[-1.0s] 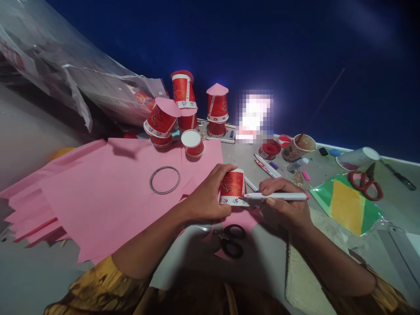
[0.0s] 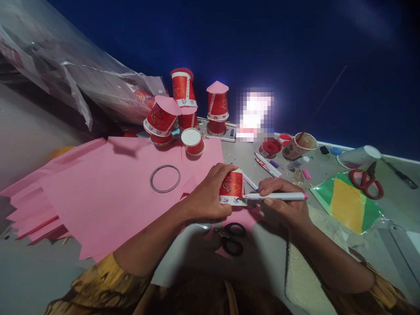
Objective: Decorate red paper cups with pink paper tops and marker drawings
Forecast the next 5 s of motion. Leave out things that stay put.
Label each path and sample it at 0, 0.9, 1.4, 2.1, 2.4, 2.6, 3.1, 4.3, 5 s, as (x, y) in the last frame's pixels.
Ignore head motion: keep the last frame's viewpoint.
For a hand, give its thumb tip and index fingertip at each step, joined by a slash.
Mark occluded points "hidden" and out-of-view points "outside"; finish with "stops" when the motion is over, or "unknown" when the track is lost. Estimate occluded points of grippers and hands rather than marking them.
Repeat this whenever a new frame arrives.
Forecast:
red paper cup with white patterned rim: (232, 189) (232, 190) (233, 188) (237, 185) stops
white marker with pink end: (275, 196) (270, 202) (273, 200) (283, 187) (278, 193) (278, 192) (280, 194) stops
right hand: (262, 198)/(262, 198) (256, 204)/(256, 206) (260, 203)/(260, 203) (275, 186)/(273, 190) (265, 191)/(265, 195) (264, 192)/(265, 196) (266, 192)/(267, 197) (268, 193)/(268, 194) (267, 197)/(269, 197)

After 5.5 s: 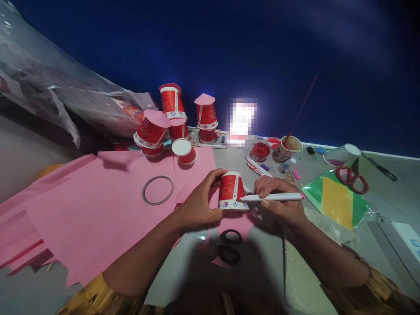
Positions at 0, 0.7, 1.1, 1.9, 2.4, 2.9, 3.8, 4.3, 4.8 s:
red paper cup with white patterned rim: (232, 192) (231, 202) (232, 209) (234, 208) (226, 183) (220, 177) (220, 178) (219, 179) (219, 175)
white marker with pink end: (272, 197) (267, 202) (266, 206) (280, 193) (282, 172) (290, 162) (267, 142) (275, 137) (273, 157)
left hand: (230, 214)/(230, 175) (232, 223)/(235, 182) (231, 229)/(239, 187) (230, 232)/(239, 187) (222, 203)/(223, 167) (224, 186)/(210, 160) (224, 185)/(207, 161) (224, 186)/(207, 162) (220, 192)/(212, 161)
right hand: (260, 201)/(262, 200) (255, 208)/(257, 209) (255, 214)/(255, 213) (271, 202)/(272, 196) (281, 168)/(276, 174) (282, 156)/(279, 163) (261, 143)/(264, 150) (267, 136)/(269, 144) (270, 149)/(271, 159)

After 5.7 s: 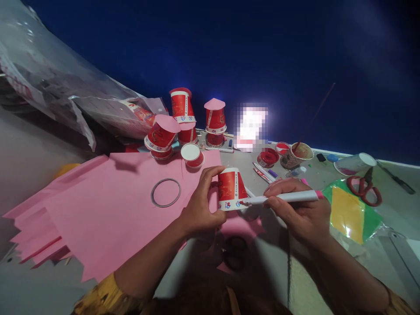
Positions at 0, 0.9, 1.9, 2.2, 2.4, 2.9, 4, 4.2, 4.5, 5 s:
white marker with pink end: (282, 198) (284, 200) (288, 204) (286, 204) (289, 202) (287, 205) (284, 205) stops
left hand: (223, 211)/(227, 170) (226, 213)/(229, 171) (228, 216)/(230, 173) (232, 217)/(231, 173) (230, 216)/(230, 173) (231, 217)/(231, 173) (231, 217)/(234, 176) stops
right hand: (265, 196)/(266, 202) (267, 199)/(267, 204) (270, 205)/(269, 207) (271, 204)/(270, 206) (274, 203)/(273, 204) (271, 206)/(270, 208) (268, 208)/(268, 209) (267, 208)/(266, 211) (267, 209)/(266, 212) (264, 207)/(266, 214)

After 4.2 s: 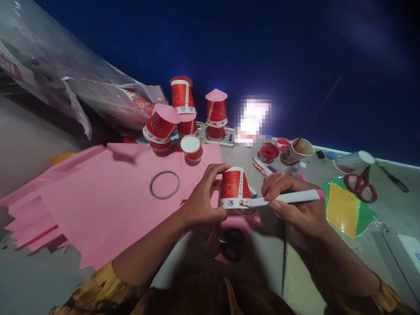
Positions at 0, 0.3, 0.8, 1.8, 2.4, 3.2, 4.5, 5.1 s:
white marker with pink end: (284, 199) (285, 200) (283, 199) (280, 195) (281, 187) (284, 188) (296, 171) (264, 173)
right hand: (267, 200)/(266, 203) (267, 201)/(266, 204) (264, 200)/(266, 206) (259, 195)/(264, 200) (265, 181)/(270, 194) (264, 184)/(269, 194) (280, 168)/(275, 156) (245, 207)/(248, 162)

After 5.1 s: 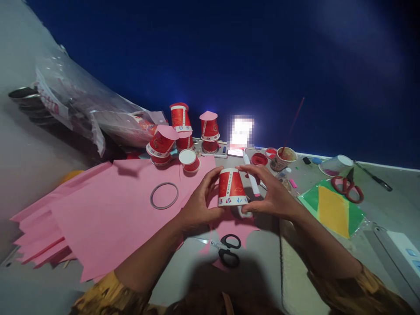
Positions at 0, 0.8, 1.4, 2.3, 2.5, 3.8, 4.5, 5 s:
red paper cup with white patterned rim: (231, 187) (228, 191) (221, 183) (224, 187) (224, 188) (224, 189) (222, 190) (227, 196)
white marker with pink end: (251, 178) (250, 177) (297, 154) (268, 151) (266, 152) (273, 149) (262, 196) (267, 215)
left hand: (229, 211)/(223, 169) (224, 208)/(224, 174) (225, 194)/(215, 168) (225, 194)/(214, 172) (227, 199)/(214, 172) (225, 198)/(214, 173) (220, 208)/(223, 173) (230, 216)/(229, 179)
right hand: (238, 210)/(237, 169) (239, 203)/(237, 169) (290, 148)/(289, 155) (262, 150)/(263, 154) (260, 151)/(262, 156) (267, 147)/(268, 151) (264, 194)/(259, 195) (254, 210)/(254, 213)

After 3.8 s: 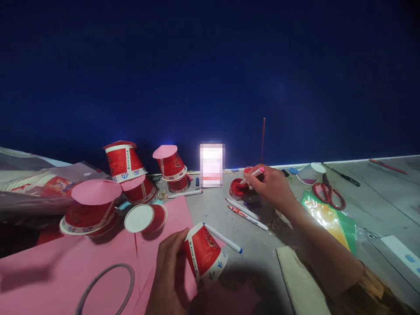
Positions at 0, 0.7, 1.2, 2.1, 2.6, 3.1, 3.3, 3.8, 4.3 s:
red paper cup with white patterned rim: (205, 255) (201, 264) (209, 278) (208, 278) (208, 280) (210, 277) stops
white marker with pink end: (253, 176) (260, 280) (275, 311) outside outside outside outside outside outside
left hand: (209, 271)/(186, 232) (203, 299)/(197, 236) (220, 314)/(208, 246) (220, 312)/(210, 248) (222, 314)/(211, 248) (224, 311)/(207, 248) stops
right hand: (245, 175)/(248, 180) (263, 285)/(255, 270) (253, 305)/(255, 310) outside outside outside outside outside outside

